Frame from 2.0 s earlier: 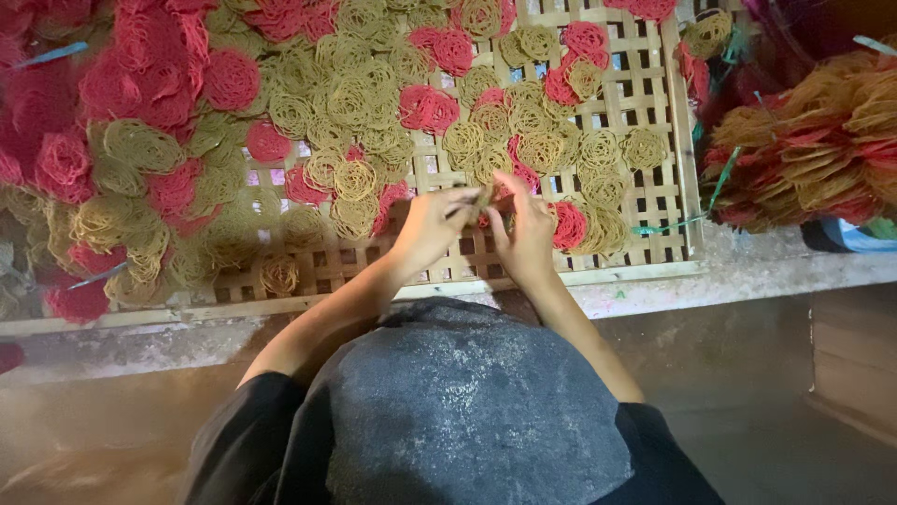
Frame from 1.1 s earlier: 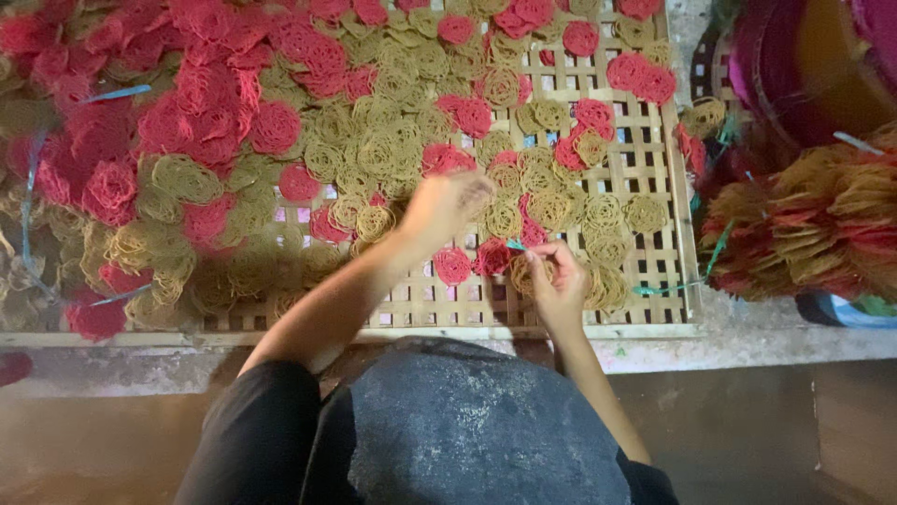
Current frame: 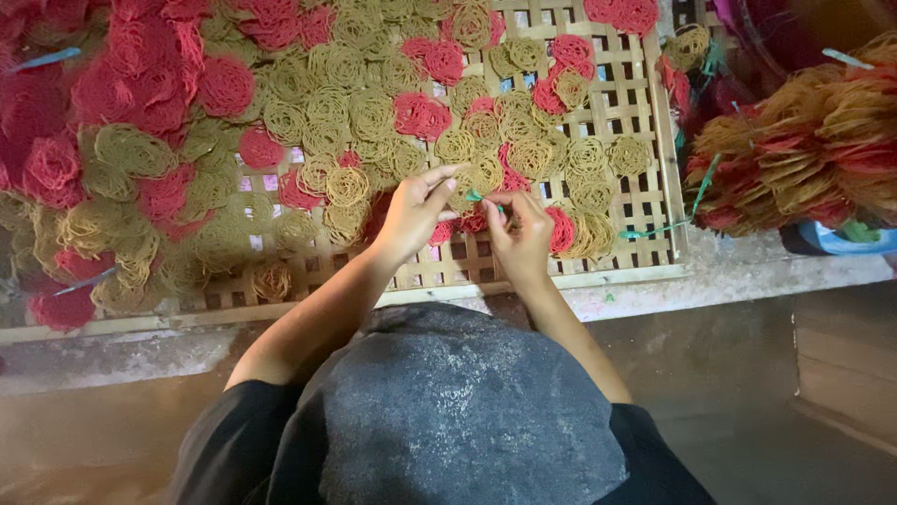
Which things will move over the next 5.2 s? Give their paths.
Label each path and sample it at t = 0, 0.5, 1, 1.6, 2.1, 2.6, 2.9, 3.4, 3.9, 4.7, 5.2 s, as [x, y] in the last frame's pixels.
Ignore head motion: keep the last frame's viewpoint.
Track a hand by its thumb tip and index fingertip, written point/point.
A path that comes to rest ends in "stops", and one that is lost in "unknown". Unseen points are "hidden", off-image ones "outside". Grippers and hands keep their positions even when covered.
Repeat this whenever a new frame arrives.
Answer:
tan noodle cracker: [478, 174] [470, 182] [497, 203] [514, 220] hidden hidden hidden hidden hidden hidden hidden
tan noodle cracker: hidden hidden hidden hidden [332, 120] [468, 182] [473, 184] [477, 209] hidden hidden hidden
left hand: [453, 184]/[467, 167] [456, 190]/[471, 173] [476, 199]/[483, 190] [511, 195]/[515, 184] [339, 129]/[325, 127] [454, 190]/[444, 185] [464, 199]/[454, 193] [473, 205]/[476, 201] [502, 203]/[503, 196] [334, 103]/[341, 55] [355, 100]/[351, 86]
right hand: [488, 204]/[491, 200] [478, 208]/[483, 203] [493, 209]/[501, 192] [520, 196]/[520, 196] [505, 197]/[505, 191] [484, 204]/[488, 201] [481, 201]/[490, 203] [487, 216]/[492, 186] [512, 216]/[520, 196] [498, 217]/[496, 214] [489, 209]/[487, 206]

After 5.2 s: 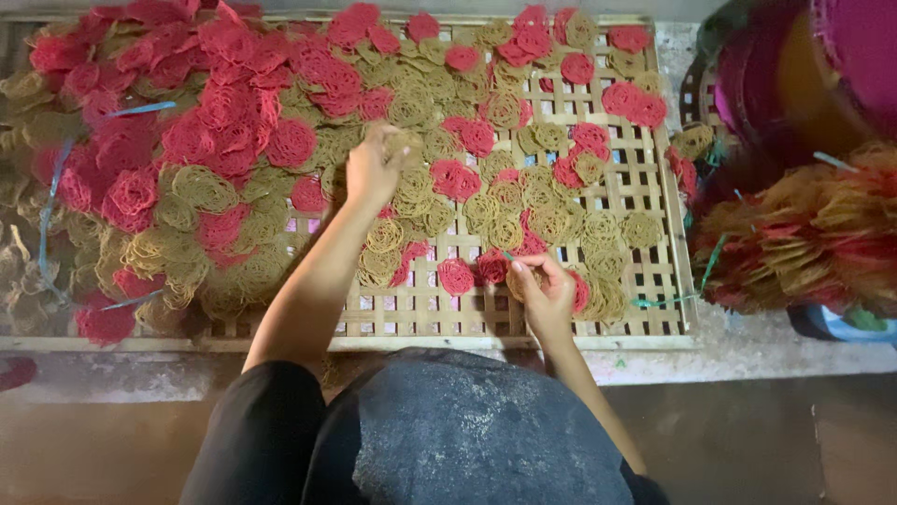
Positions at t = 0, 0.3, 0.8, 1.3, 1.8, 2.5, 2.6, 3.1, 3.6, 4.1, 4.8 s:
tan noodle cracker: [401, 149] [471, 234] [488, 239] [485, 242] [487, 239] [492, 237] [492, 236] [503, 232] [531, 269] hidden hidden
tan noodle cracker: hidden [376, 171] [376, 171] [376, 171] [376, 171] [376, 171] [376, 171] [376, 171] [376, 171] [376, 171] [464, 229]
left hand: [399, 156]/[397, 143] [454, 226]/[463, 220] [478, 247]/[485, 234] [477, 251]/[485, 232] [474, 250]/[481, 231] [479, 248]/[485, 229] [478, 247]/[485, 229] [487, 248]/[497, 233] [500, 259]/[505, 255] [445, 189]/[450, 177] [453, 227]/[464, 216]
right hand: [516, 264]/[514, 262] [501, 261]/[508, 261] [495, 258]/[501, 257] [496, 260]/[500, 257] [498, 255]/[503, 252] [503, 250]/[506, 251] [503, 250]/[505, 253] [503, 252]/[508, 252] [540, 275]/[537, 268] [532, 258]/[531, 256] [492, 261]/[495, 261]

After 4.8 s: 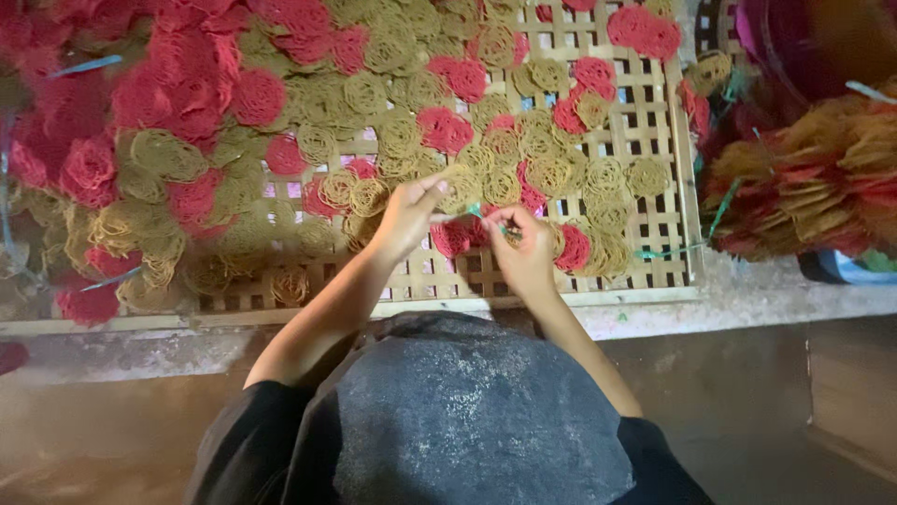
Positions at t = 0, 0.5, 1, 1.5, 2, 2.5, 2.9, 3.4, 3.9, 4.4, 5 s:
green string threaded with crackers: [575, 248] [576, 251] [591, 257] [594, 266] [586, 260] [584, 266] [579, 262] [578, 260] [587, 261] [579, 267] [575, 261]
tan noodle cracker: [457, 188] [486, 208] [549, 243] hidden hidden hidden hidden hidden hidden hidden hidden
red noodle cracker: [453, 133] [453, 133] [453, 133] [453, 133] [467, 150] [486, 200] [488, 211] [514, 225] [526, 247] hidden hidden
red noodle cracker: [435, 125] [435, 125] [435, 125] [435, 125] [435, 125] [435, 125] [435, 125] [435, 125] [435, 125] [473, 170] [484, 202]
left hand: [445, 185]/[457, 171] [471, 216]/[488, 194] [525, 239]/[540, 223] [456, 258]/[466, 224] [462, 156]/[448, 121] [461, 192]/[468, 172] [473, 209]/[479, 186] [494, 217]/[502, 201] [513, 174]/[515, 153] [461, 159]/[471, 147] [472, 199]/[481, 184]
right hand: [488, 221]/[491, 221] [489, 220]/[495, 220] [549, 241]/[556, 216] [545, 241]/[546, 239] [522, 236]/[521, 235] [508, 221]/[511, 222] [507, 220]/[512, 220] [508, 225]/[513, 221] [538, 234]/[536, 236] [514, 217]/[513, 218] [502, 217]/[505, 211]

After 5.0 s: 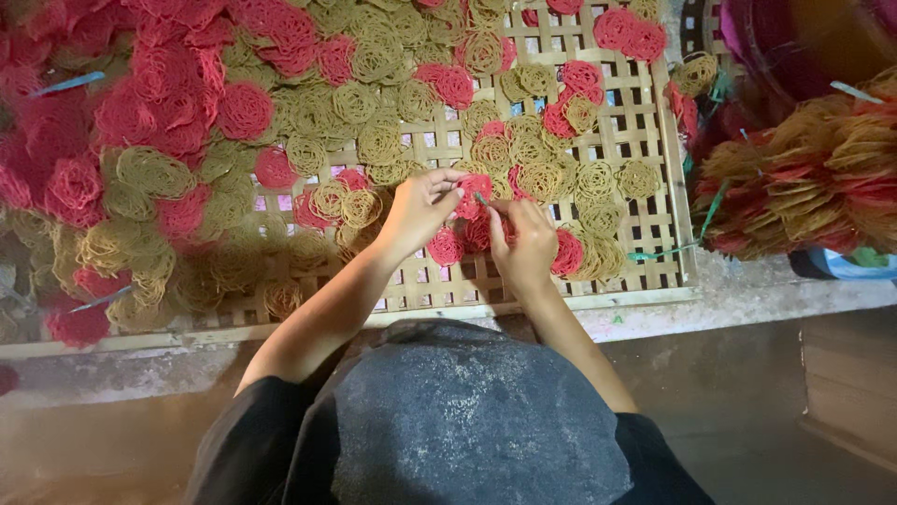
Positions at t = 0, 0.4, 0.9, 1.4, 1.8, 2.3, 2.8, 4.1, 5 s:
red noodle cracker: [471, 195] [481, 210] [507, 234] [499, 231] hidden hidden hidden hidden hidden
red noodle cracker: hidden hidden hidden hidden [330, 50] [466, 199] [469, 206] [473, 220] hidden
left hand: [461, 194]/[470, 179] [466, 198]/[482, 193] [497, 226]/[513, 218] [373, 68]/[382, 32] [314, 45]/[313, 31] [438, 194]/[456, 188] [447, 205]/[462, 192] [461, 216]/[473, 209] [444, 191]/[437, 175]
right hand: [492, 211]/[494, 205] [490, 210]/[497, 209] [541, 220]/[547, 197] [527, 226]/[524, 217] [512, 223]/[508, 217] [490, 217]/[492, 217] [489, 214]/[494, 216] [480, 221]/[483, 222] [490, 210]/[494, 212]

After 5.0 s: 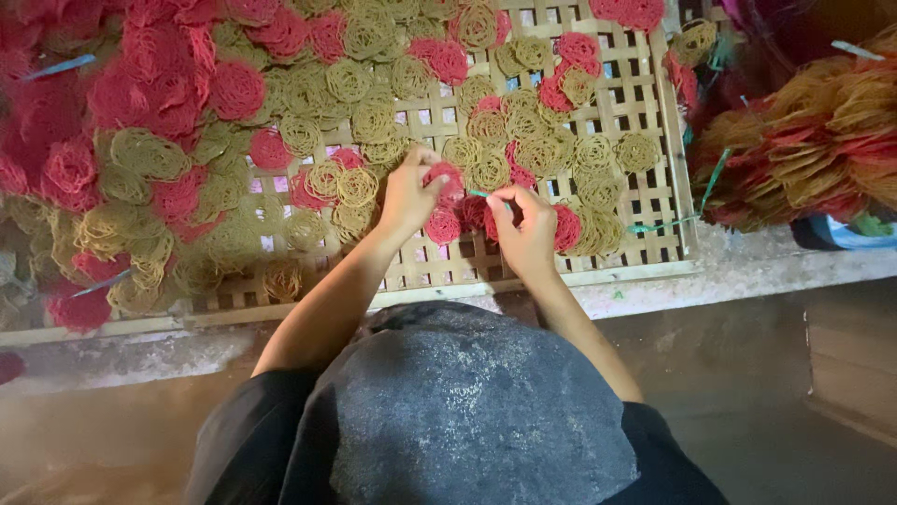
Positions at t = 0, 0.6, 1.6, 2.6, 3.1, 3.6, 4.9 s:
green string threaded with crackers: [565, 227] [559, 228] [551, 228] [519, 230] [530, 221] [534, 220] [519, 223]
red noodle cracker: [443, 226] [443, 226] [455, 211] hidden hidden hidden hidden
left hand: [445, 179]/[438, 163] [440, 185]/[458, 168] [438, 206]/[447, 198] [464, 238]/[481, 219] [486, 222]/[504, 195] [301, 85]/[277, 54] [407, 209]/[426, 173]
right hand: [491, 196]/[496, 199] [464, 210]/[470, 208] [448, 218]/[460, 216] [411, 257]/[399, 236] [422, 237]/[420, 214] [451, 214]/[444, 207] [488, 193]/[480, 165]

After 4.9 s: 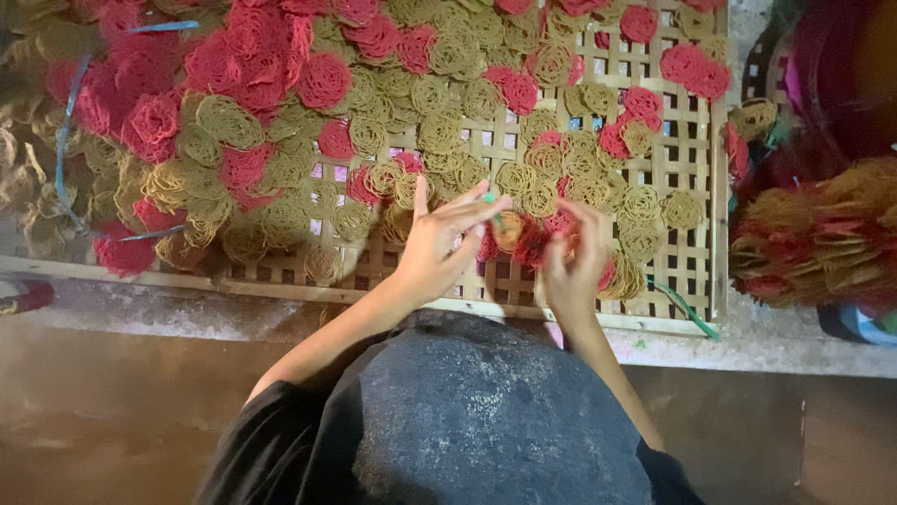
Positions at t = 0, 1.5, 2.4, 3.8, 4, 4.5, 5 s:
left hand: [480, 230]/[506, 201] [471, 209]/[479, 206] [480, 228]/[486, 201] [485, 217]/[494, 205] [480, 218]/[493, 206] [421, 111]/[399, 84] [446, 180]/[450, 163]
right hand: [553, 230]/[552, 203] [495, 212]/[500, 214] [490, 217]/[498, 217] [508, 227]/[512, 225] [532, 227]/[539, 206] [505, 232]/[501, 229] [491, 219]/[493, 221]

